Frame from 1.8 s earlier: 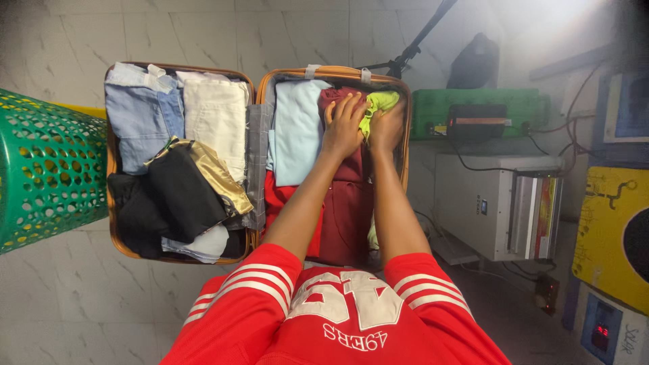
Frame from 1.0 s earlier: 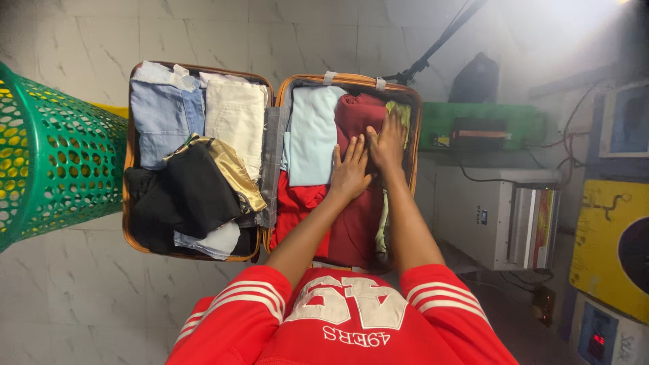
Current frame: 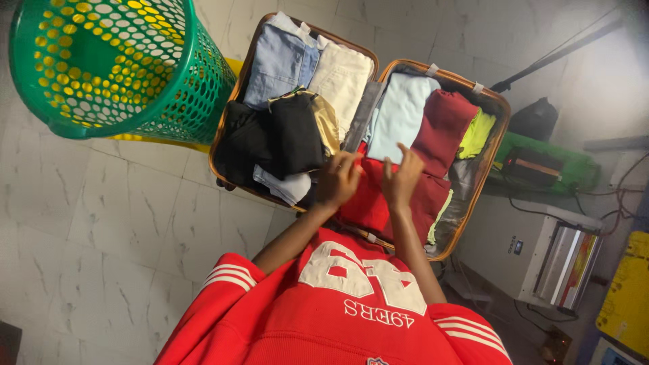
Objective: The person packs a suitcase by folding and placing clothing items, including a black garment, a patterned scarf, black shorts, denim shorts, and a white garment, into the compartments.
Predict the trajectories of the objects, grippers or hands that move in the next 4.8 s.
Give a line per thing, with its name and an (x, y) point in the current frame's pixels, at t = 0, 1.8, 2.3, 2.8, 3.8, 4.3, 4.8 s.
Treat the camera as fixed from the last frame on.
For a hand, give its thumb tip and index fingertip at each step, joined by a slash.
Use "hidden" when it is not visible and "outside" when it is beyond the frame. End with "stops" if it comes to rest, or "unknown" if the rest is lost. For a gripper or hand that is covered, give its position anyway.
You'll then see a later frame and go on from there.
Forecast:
black garment: (296, 132) (355, 131) (481, 103) (442, 100) (367, 155) stops
left hand: (360, 169)/(358, 156) (346, 113)/(349, 101) unknown
right hand: (386, 159)/(399, 144) (376, 167)/(389, 148) (583, 103)/(610, 90) (418, 162)/(431, 150) (352, 185)/(359, 177) (389, 215)/(391, 197) (452, 208)/(433, 215)

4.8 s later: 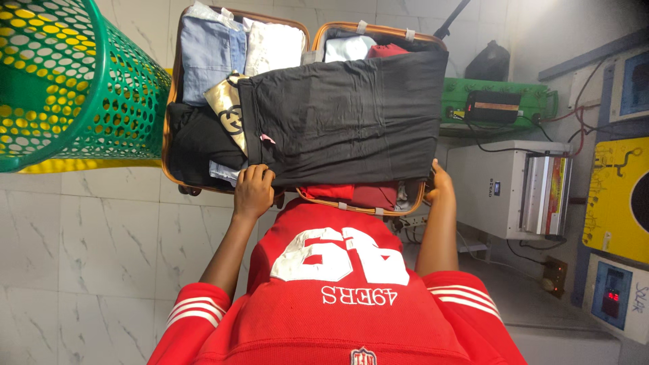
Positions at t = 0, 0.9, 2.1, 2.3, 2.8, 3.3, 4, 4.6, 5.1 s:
black garment: (343, 120) (355, 99) (344, 90) (352, 79) (351, 86) (361, 82) (350, 107) (334, 133) (360, 108)
left hand: (269, 184)/(272, 176) (264, 139)/(264, 132) (264, 89)/(250, 90) (264, 92)/(257, 80) (256, 89)/(254, 93) (283, 87)/(272, 84) (275, 120)/(267, 116) (317, 123)/(320, 99) (218, 153)/(219, 131)
right hand: (441, 157)/(425, 168) (488, 117)/(494, 111) (349, 84)/(358, 74) (270, 89)/(282, 76) (301, 91)/(298, 74) (284, 109)/(289, 75) (290, 139)/(297, 112) (298, 125)/(292, 117) (481, 62)/(464, 62)

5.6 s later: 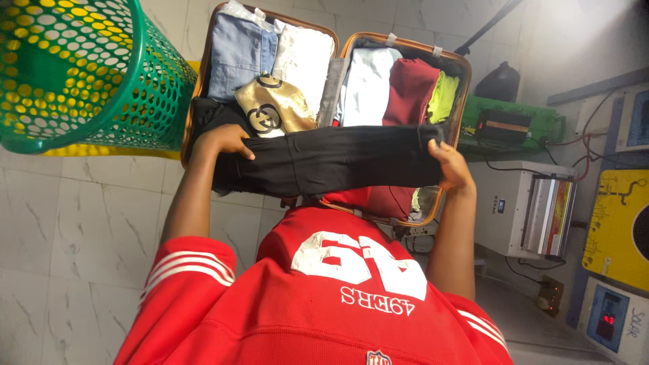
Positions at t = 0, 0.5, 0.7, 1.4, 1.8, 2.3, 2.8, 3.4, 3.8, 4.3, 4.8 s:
black garment: (330, 159) (336, 156) (348, 155) (355, 149) (356, 148) (354, 143) (301, 150) (306, 151) (319, 152) (309, 149) (308, 148)
left hand: (250, 160)/(247, 148) (242, 135)/(238, 126) (268, 140)/(252, 128) (272, 149)/(257, 137) (252, 124)/(252, 122) (256, 129)/(241, 129) (251, 132)/(240, 135) (243, 136)/(235, 136) (316, 154)/(309, 128) (359, 184)/(350, 143) (334, 147)/(339, 139)
right hand: (434, 143)/(433, 148) (469, 138)/(457, 137) (474, 132)/(463, 132) (473, 127)/(459, 128) (474, 129)/(461, 129) (466, 124)/(458, 120) (293, 146)/(309, 124) (274, 158)/(277, 134) (353, 147)/(356, 144) (363, 153)/(354, 138) (357, 138)/(369, 106)

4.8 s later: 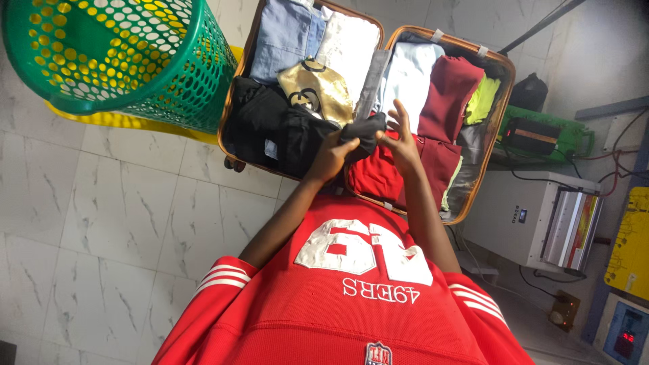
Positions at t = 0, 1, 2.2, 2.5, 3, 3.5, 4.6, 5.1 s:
black garment: (330, 140) (394, 140) (392, 146) (392, 140) (394, 144) (381, 158) (399, 155) (458, 131)
left hand: (357, 141)/(362, 133) (342, 165)/(362, 165) (353, 161)/(348, 151) (357, 158)/(345, 144) (350, 171)/(360, 160) (364, 141)/(361, 134) (379, 168)/(377, 149) (490, 201)/(525, 186)
right hand: (379, 133)/(394, 103) (403, 188)/(398, 172) (396, 173)/(412, 163) (363, 191)/(371, 161) (385, 181)/(374, 161) (391, 163)/(387, 144) (383, 177)/(392, 126) (432, 151)/(433, 140)

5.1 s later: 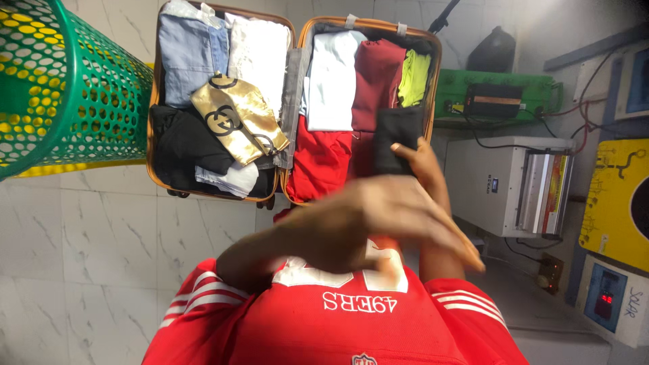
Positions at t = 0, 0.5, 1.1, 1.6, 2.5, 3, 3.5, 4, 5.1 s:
black garment: (398, 140) (408, 87) (416, 87) (422, 91) (439, 102) (413, 128) stops
gold patterned scarf: (237, 120) (237, 120) (237, 120) (237, 120) (237, 120) (237, 120) (287, 113) (340, 130) (341, 156)
left hand: (392, 259)/(433, 232) (364, 284)/(422, 290) (337, 249)/(419, 280) (327, 249)/(456, 276) (364, 176)/(351, 145) (339, 168)/(334, 139) (284, 143)/(270, 120) (307, 132)/(299, 111) outside/(12, 144)
right hand: (392, 151)/(392, 137) (408, 107)/(423, 94) (403, 110)/(425, 94) (406, 107)/(420, 91) (386, 113)/(405, 88) (345, 141)/(349, 123) (304, 129)/(314, 122) (354, 112)/(354, 112) (520, 164)/(510, 159)

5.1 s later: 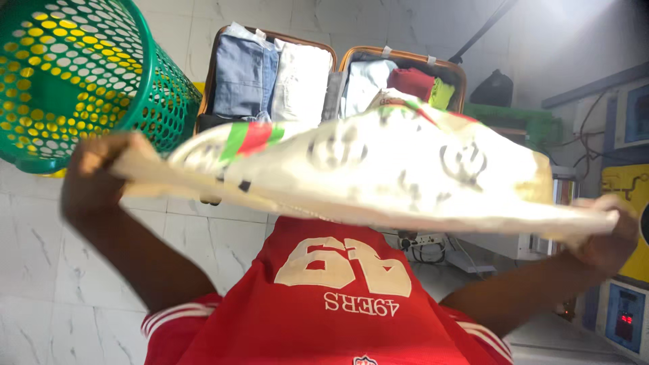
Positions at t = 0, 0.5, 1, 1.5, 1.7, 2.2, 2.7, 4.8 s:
gold patterned scarf: (370, 172) (350, 126) (366, 137) (343, 140) (349, 146) (344, 131) (344, 101) (334, 133)
left hand: (118, 120)/(122, 145) (194, 31)/(177, 21) (245, 144)/(246, 146) (209, 121)/(214, 119) (192, 118)/(197, 109) (160, 81)/(161, 81) (24, 67)/(29, 54) (78, 149)/(76, 149)
right hand: (536, 183)/(527, 179) (526, 58)/(520, 61) (473, 178)/(477, 188) (472, 186)/(461, 184) (485, 167)/(473, 161) (505, 136)/(508, 119) (616, 99)/(619, 96) unknown

